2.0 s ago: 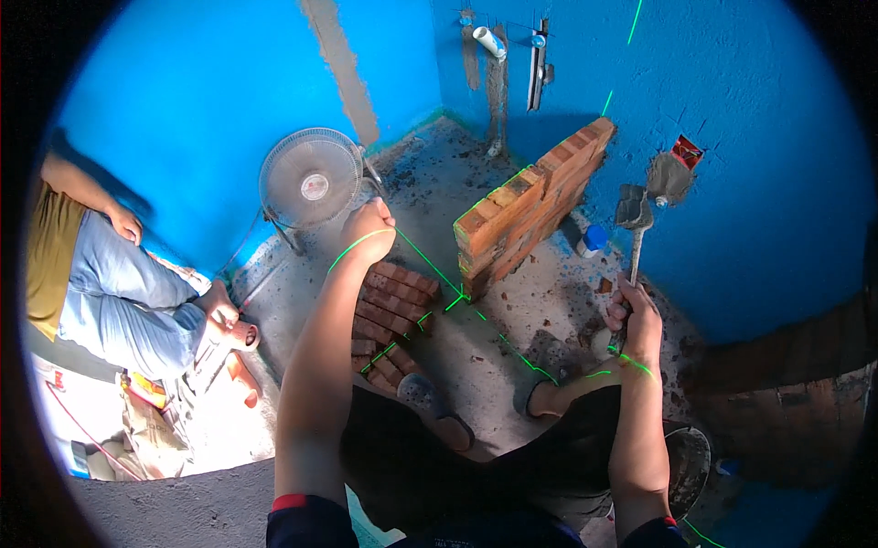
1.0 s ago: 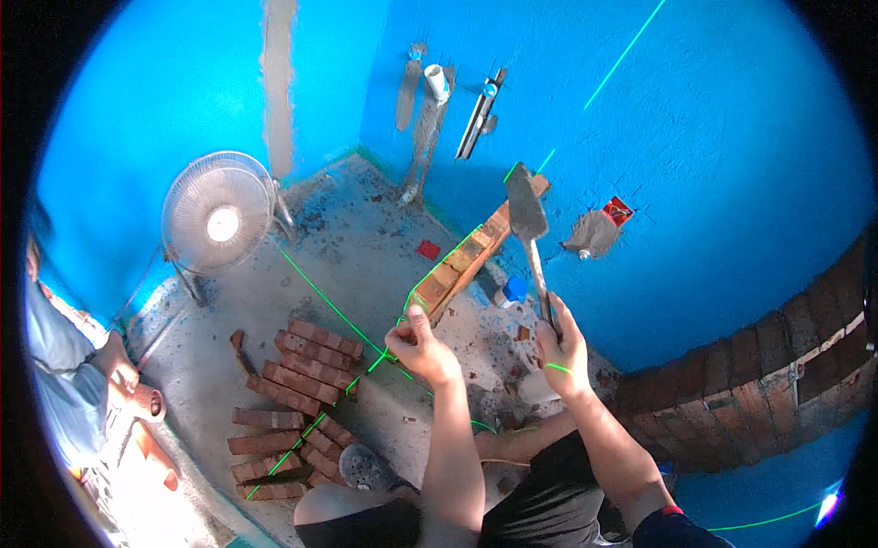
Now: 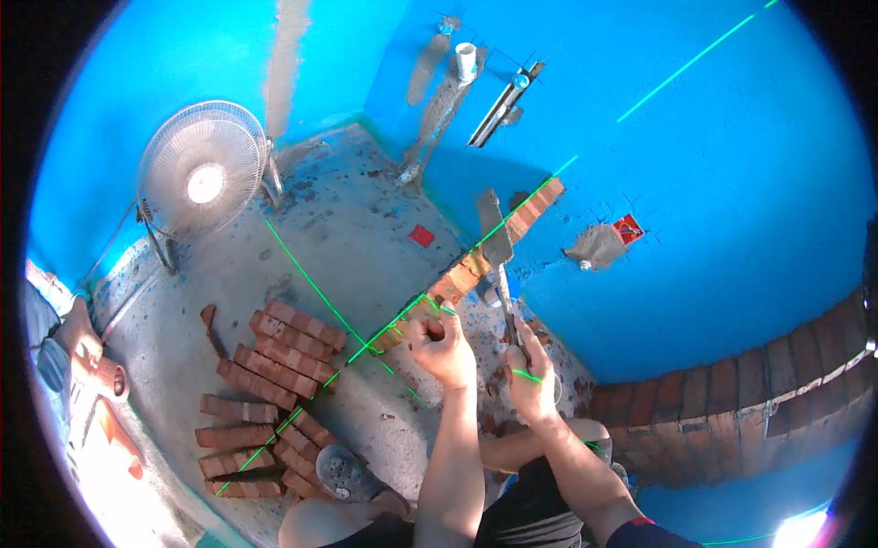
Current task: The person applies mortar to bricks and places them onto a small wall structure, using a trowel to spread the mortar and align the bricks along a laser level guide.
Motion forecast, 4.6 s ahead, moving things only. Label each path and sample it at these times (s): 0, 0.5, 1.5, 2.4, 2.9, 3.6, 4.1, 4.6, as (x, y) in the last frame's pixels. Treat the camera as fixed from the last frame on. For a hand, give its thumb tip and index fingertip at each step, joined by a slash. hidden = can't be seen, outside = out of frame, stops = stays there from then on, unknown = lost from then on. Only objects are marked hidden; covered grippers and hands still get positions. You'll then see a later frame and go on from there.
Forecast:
metal brick cleaver: (499, 271) (507, 267) (542, 271) (466, 360) (484, 376) (474, 375) (672, 481) (651, 468)
left hand: (447, 304)/(441, 333) (446, 305)/(441, 334) (428, 304)/(423, 335) (337, 344)/(315, 334) (376, 331)/(360, 313) (369, 298)/(350, 276) (350, 285)/(336, 291) (628, 505)/(620, 493)
right hand: (513, 353)/(520, 325) (514, 348)/(521, 323) (540, 342)/(528, 334) (450, 393)/(442, 411) (475, 407)/(462, 431) (479, 417)/(460, 429) (663, 527)/(645, 540) (637, 538)/(618, 523)

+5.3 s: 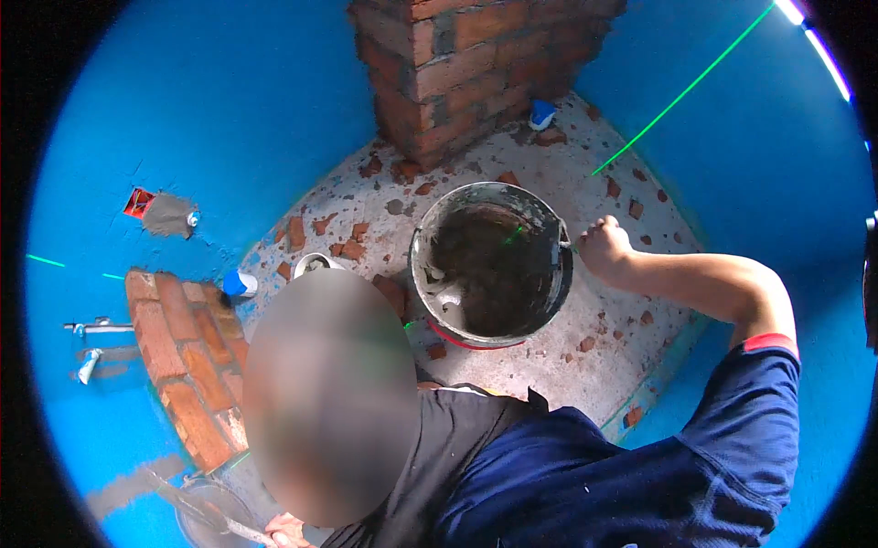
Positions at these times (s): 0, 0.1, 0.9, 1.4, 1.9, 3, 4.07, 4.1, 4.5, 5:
metal brick cleaver: (230, 525) (228, 540) outside outside outside (209, 535) (207, 529) (205, 525) (197, 493) (201, 482)
green-handled trowel: (568, 245) (555, 247) (491, 263) (482, 261) (527, 241) (229, 405) (231, 413) (231, 413) (244, 402) (238, 388)
left hand: (281, 538)/(283, 520) outside/(282, 533) outside outside outside/(231, 547) (220, 532)/(230, 535) (221, 523)/(228, 526) (221, 520)/(228, 523) (211, 481)/(223, 489) (212, 468)/(224, 474)
right hand: (598, 258)/(599, 248) (584, 282)/(584, 270) (523, 267)/(518, 255) (511, 270)/(512, 265) (532, 275)/(525, 246) (244, 419)/(247, 402) (255, 418)/(245, 397) (256, 418)/(246, 397) (261, 410)/(259, 386) (255, 393)/(247, 367)

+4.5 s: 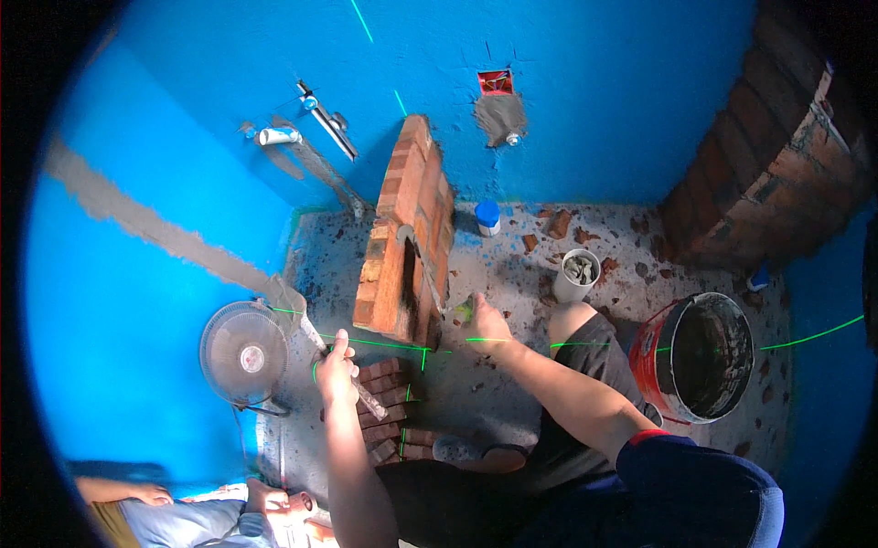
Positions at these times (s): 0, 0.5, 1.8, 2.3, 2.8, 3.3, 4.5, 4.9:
metal brick cleaver: (309, 327) (324, 324) (329, 315) (327, 313) (327, 313) (328, 314) (323, 317) (319, 317)
green-handled trowel: (439, 304) (440, 290) (411, 289) (412, 301) (424, 291) (443, 315) (395, 216) (401, 200)
left hand: (340, 332)/(344, 349) (355, 324)/(356, 339) (369, 318)/(368, 329) (368, 319)/(368, 328) (368, 321)/(367, 325) (371, 318)/(369, 329) (363, 315)/(368, 325) (355, 314)/(364, 322)
right hand: (463, 324)/(476, 306) (468, 307)/(477, 282) (431, 309)/(445, 289) (437, 322)/(445, 306) (444, 312)/(455, 298) (466, 327)/(472, 311) (413, 221)/(413, 229) (434, 215)/(433, 216)

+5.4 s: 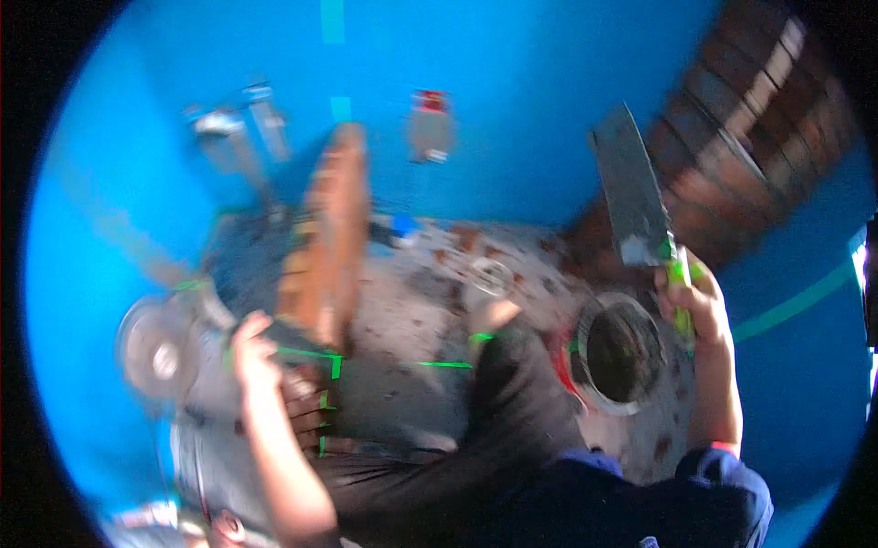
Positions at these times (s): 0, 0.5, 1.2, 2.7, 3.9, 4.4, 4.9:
metal brick cleaver: (224, 318) (200, 364) (194, 389) hidden hidden hidden hidden
green-handled trowel: (652, 247) (633, 365) (606, 355) (384, 150) (399, 176) (380, 189) (385, 187)
left hand: (255, 325)/(255, 313) (205, 364)/(211, 365) (208, 392)/(206, 391) (226, 414)/(226, 424) (227, 420)/(232, 430) stops
right hand: (679, 291)/(664, 258) (631, 383)/(643, 386) (606, 367)/(611, 376) (370, 179)/(381, 169) (393, 206)/(401, 192) (374, 218)/(380, 207) (380, 215)/(387, 201)

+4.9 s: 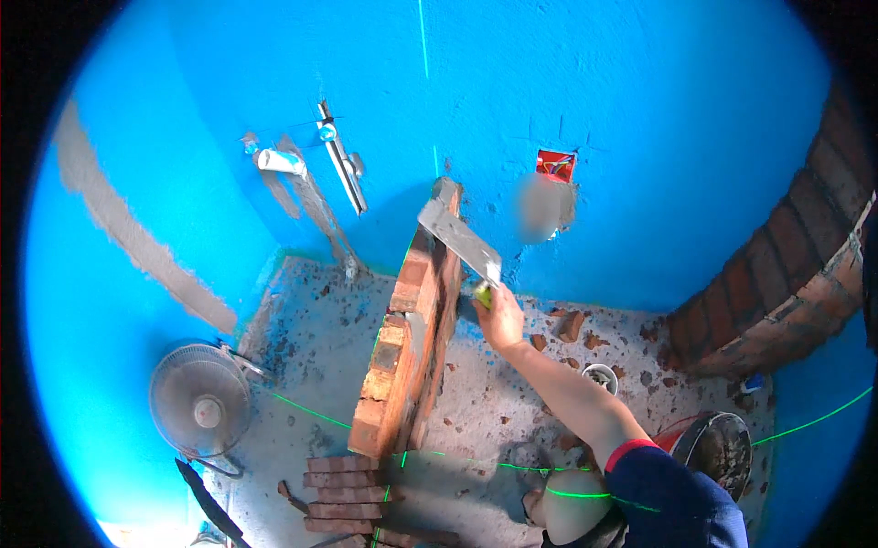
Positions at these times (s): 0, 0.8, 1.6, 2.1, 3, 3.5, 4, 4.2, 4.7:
metal brick cleaver: hidden hidden hidden hidden outside (232, 542) outside outside outside
green-handled trowel: (488, 270) (673, 363) (674, 473) (709, 473) (553, 381) (467, 318) (463, 350) (465, 360) (488, 377)
left hand: outside outside outside (281, 539)/(278, 546) outside outside outside stops
right hand: (479, 304)/(490, 289) (641, 425)/(650, 394) (673, 466)/(671, 473) (702, 486)/(701, 490) (574, 422)/(556, 412) (452, 367)/(467, 354) (441, 393)/(460, 377) (446, 400)/(466, 385) (492, 410)/(503, 395)

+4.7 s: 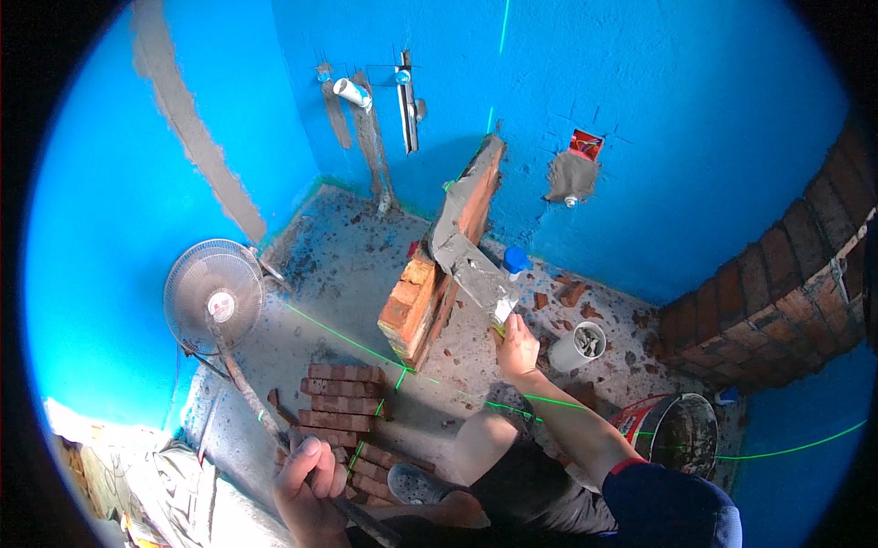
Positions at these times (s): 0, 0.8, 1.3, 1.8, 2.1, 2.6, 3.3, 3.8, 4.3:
metal brick cleaver: (250, 395) (253, 398) (262, 389) (303, 366) (299, 356) (277, 357) (280, 361) (268, 351) (260, 353)
green-handled trowel: (499, 304) (461, 311) (535, 307) (494, 120) (481, 159) (503, 109) (497, 142) (496, 130) (450, 180)
left hand: (313, 446)/(306, 450) (311, 446)/(301, 448) (335, 432)/(330, 445) (367, 401)/(352, 421) (351, 399)/(343, 408) (338, 411)/(323, 427) (340, 410)/(325, 424) (331, 408)/(316, 422) (326, 408)/(310, 422)
right hand: (497, 335)/(509, 322) (445, 334)/(453, 310) (513, 347)/(528, 324) (515, 108)/(524, 99) (494, 144)/(497, 136) (510, 100)/(513, 91) (503, 118)/(508, 124) (498, 103)/(503, 109) (456, 143)/(468, 152)

